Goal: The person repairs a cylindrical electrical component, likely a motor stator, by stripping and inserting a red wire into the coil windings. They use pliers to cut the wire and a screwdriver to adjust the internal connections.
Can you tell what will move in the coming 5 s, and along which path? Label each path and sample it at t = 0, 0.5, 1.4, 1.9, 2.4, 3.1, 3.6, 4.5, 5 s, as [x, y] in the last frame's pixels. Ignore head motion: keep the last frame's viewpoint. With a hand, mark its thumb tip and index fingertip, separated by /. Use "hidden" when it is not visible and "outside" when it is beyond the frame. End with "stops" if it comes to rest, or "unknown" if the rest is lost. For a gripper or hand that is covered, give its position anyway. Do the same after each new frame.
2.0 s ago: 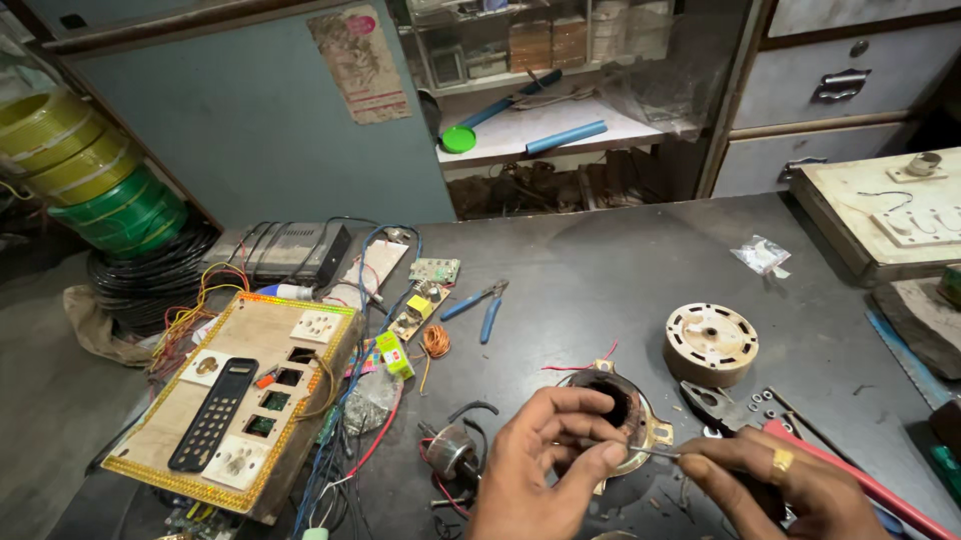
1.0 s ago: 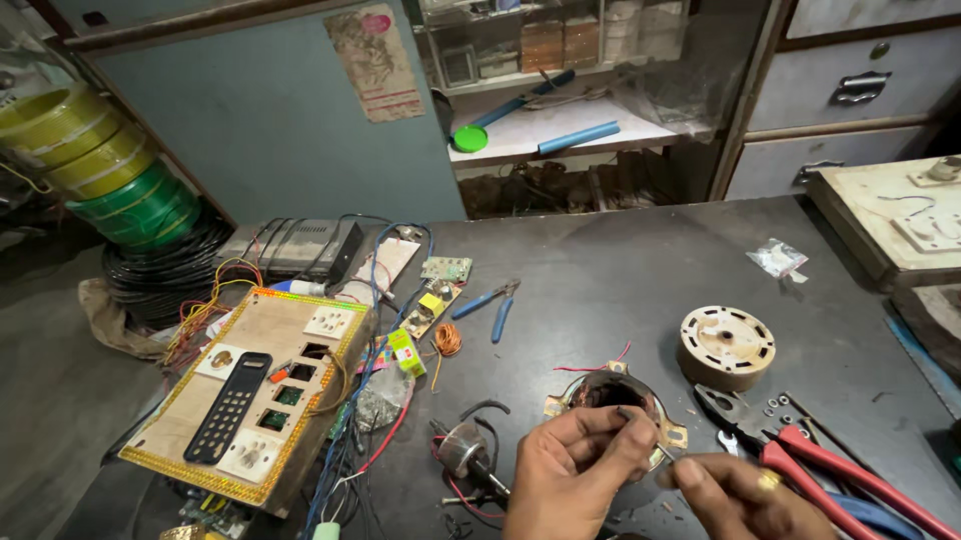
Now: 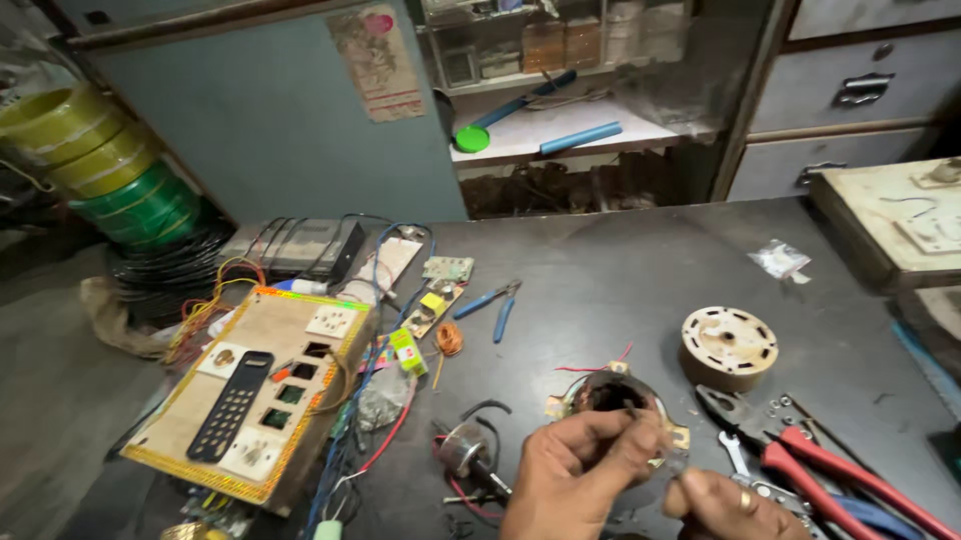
thin metal screwdriver: [672, 464] [666, 462] [660, 467] [658, 465] [642, 463] [643, 456] [647, 457] [658, 455] [663, 454]
left hand: [649, 428]/[658, 433] [641, 424]/[659, 423] [642, 426]/[656, 421] [623, 415]/[634, 414] [587, 401]/[607, 412] [555, 386]/[573, 385] [581, 391]/[596, 390] [552, 385]/[569, 389] [622, 403]/[639, 406]

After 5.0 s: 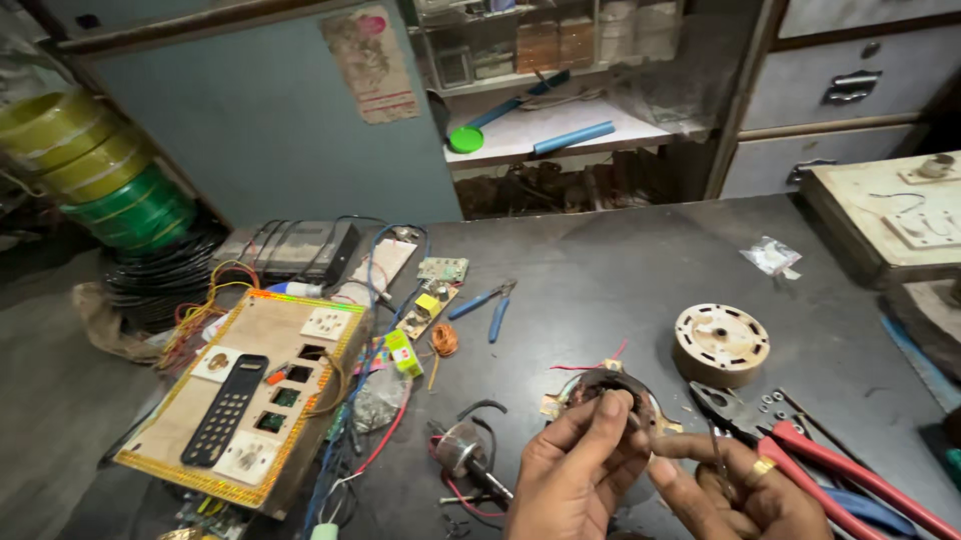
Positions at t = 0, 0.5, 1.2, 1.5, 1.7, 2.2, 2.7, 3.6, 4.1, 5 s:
thin metal screwdriver: [652, 450] [650, 457] [667, 426] [655, 433] [652, 442] [647, 458] [654, 457] [651, 458] [640, 453] [641, 454]
left hand: [609, 401]/[626, 403] [618, 407]/[634, 405] [598, 429]/[613, 411] [603, 434]/[618, 415] [608, 446]/[620, 424] [618, 421]/[631, 430] [610, 409]/[629, 411] [627, 412]/[639, 410] [604, 399]/[622, 404] [606, 402]/[616, 404]
right hand: [661, 471]/[675, 449] [657, 485]/[670, 471] [699, 459]/[690, 417] [692, 466]/[672, 421] [689, 478]/[672, 435] [664, 473]/[662, 465] [668, 476]/[670, 472] [661, 466]/[668, 451] [655, 478]/[640, 477] [658, 499]/[651, 454]

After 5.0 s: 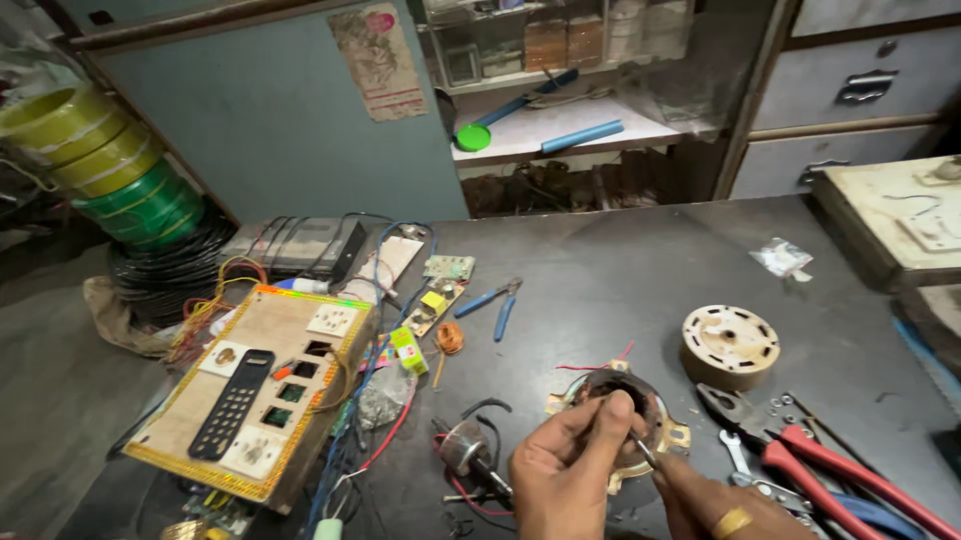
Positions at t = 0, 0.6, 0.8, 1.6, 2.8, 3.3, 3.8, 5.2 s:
thin metal screwdriver: [649, 456] [641, 462] [636, 471] [643, 459] [708, 418] [711, 420] [674, 439] [752, 429]
left hand: [613, 403]/[624, 405] [604, 402]/[613, 404] [546, 381]/[563, 396] [591, 395]/[610, 404] [593, 412]/[596, 385] [623, 446]/[625, 417] [640, 462]/[645, 433] [631, 467]/[639, 443]
right hand: [665, 502]/[658, 456] [652, 476]/[650, 428] [659, 512]/[647, 466] [661, 479]/[662, 454] [726, 444]/[728, 423] [732, 443]/[729, 432] [703, 467]/[710, 445] [751, 448]/[761, 421]

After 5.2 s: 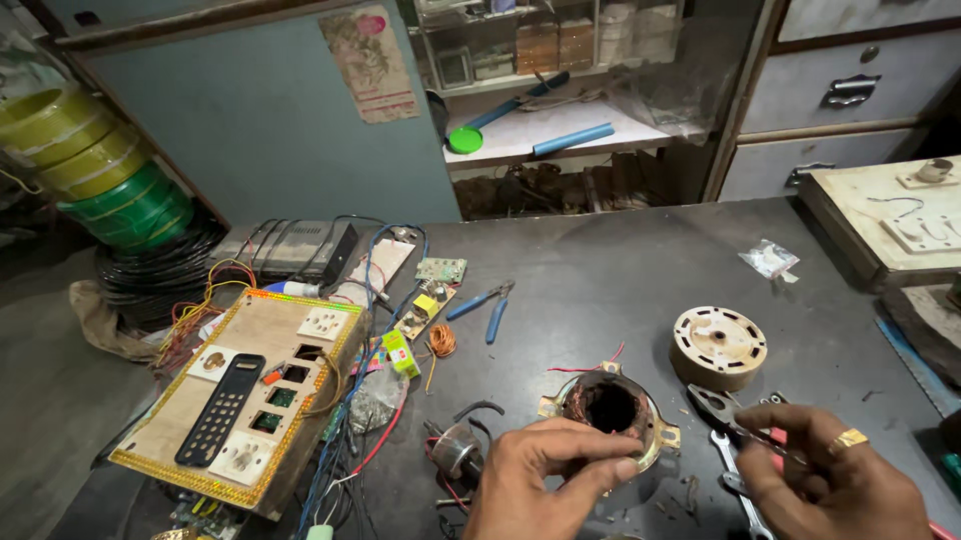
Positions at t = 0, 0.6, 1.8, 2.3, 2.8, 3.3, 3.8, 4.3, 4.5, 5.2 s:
thin metal screwdriver: [745, 430] [674, 446] [666, 454] [678, 439] [672, 449] [667, 456] [662, 465] [724, 441] [739, 417] [682, 439]
left hand: [625, 470]/[633, 446] [623, 457]/[631, 435] [625, 463]/[633, 442] [630, 461]/[635, 438] [623, 463]/[629, 439] [621, 464]/[624, 434] [617, 471]/[626, 444] [634, 467]/[635, 441] [632, 468]/[633, 441] [609, 433]/[605, 415]
right hand: [744, 449]/[753, 422] [703, 458]/[700, 446] [694, 470]/[698, 459] [710, 456]/[714, 453] [702, 465]/[713, 464] [695, 470]/[705, 459] [690, 489]/[692, 466] [745, 434]/[748, 432] [766, 418]/[775, 417] [703, 450]/[709, 438]

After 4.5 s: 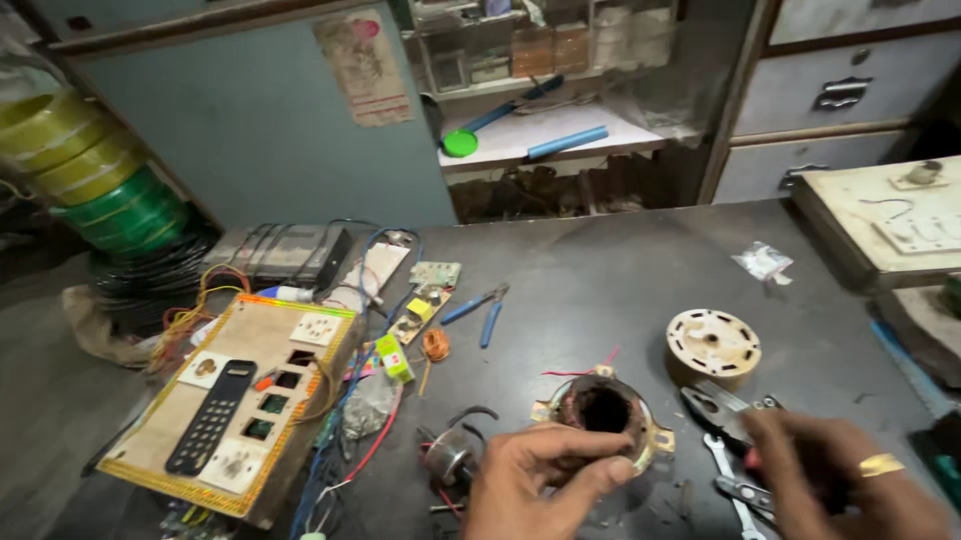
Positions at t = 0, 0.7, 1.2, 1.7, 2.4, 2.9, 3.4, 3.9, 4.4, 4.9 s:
thin metal screwdriver: [731, 418] [675, 441] [683, 437] [657, 442] [653, 456] stops
left hand: [624, 470]/[625, 443] [600, 435]/[597, 417] [563, 405]/[555, 395] [550, 395]/[562, 387] [606, 417]/[607, 410] [629, 433]/[632, 432] [629, 429]/[643, 422] [631, 419]/[635, 421] [540, 384]/[568, 378] [624, 417]/[629, 416]
right hand: [758, 419]/[767, 418] [696, 451]/[702, 439] [715, 448]/[713, 439] [692, 464]/[684, 447] [671, 469]/[669, 460] [664, 477]/[660, 491] [670, 471]/[658, 493] [672, 470]/[675, 473] [661, 480]/[663, 476] [661, 475]/[662, 470]

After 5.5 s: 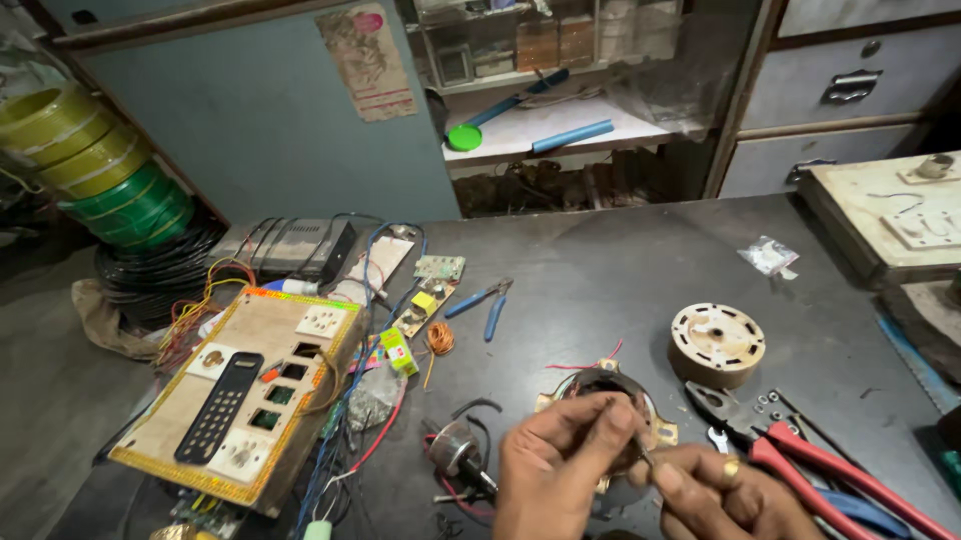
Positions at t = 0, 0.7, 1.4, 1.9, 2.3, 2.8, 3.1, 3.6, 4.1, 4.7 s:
thin metal screwdriver: [647, 457] [642, 453] [642, 472] [674, 511] hidden hidden hidden hidden hidden [632, 513]
short red wire: [578, 459] [578, 459] [578, 459] [578, 459] [600, 434] [602, 441] [603, 445] [611, 463] [609, 480] [616, 485]
left hand: [620, 413]/[631, 409] [605, 403]/[618, 399] [513, 383]/[523, 373] [540, 404]/[547, 393] [592, 451]/[571, 437] [601, 462]/[586, 457] [598, 463]/[586, 458] [597, 477]/[602, 465] [598, 492]/[600, 483] [602, 500]/[606, 488]
right hand: [665, 482]/[650, 481] [654, 486]/[659, 482] [667, 485]/[679, 474] [701, 527]/[712, 520] [615, 484]/[627, 415] [628, 459]/[624, 429] [631, 468]/[622, 438] [641, 480]/[628, 453] [640, 503]/[633, 456] [643, 485]/[647, 479]

